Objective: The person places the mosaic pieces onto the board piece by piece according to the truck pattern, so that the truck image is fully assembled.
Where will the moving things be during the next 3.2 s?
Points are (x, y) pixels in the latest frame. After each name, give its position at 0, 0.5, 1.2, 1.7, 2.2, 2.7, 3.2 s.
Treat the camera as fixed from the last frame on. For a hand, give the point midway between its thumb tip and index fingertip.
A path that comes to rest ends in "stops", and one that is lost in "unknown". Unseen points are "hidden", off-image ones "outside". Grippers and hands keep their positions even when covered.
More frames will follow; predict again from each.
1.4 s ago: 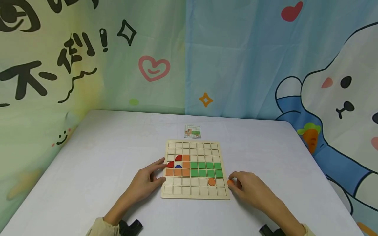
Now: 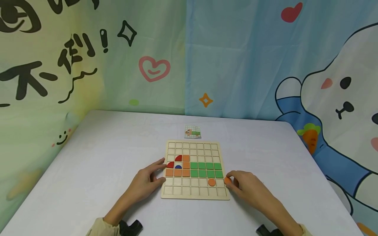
orange round mosaic piece: (227, 181) (215, 180) (197, 181) (185, 181) (178, 181) (178, 181) hidden
right hand: (229, 180) (217, 180) (200, 180) (190, 180) (182, 179) (181, 179) unknown

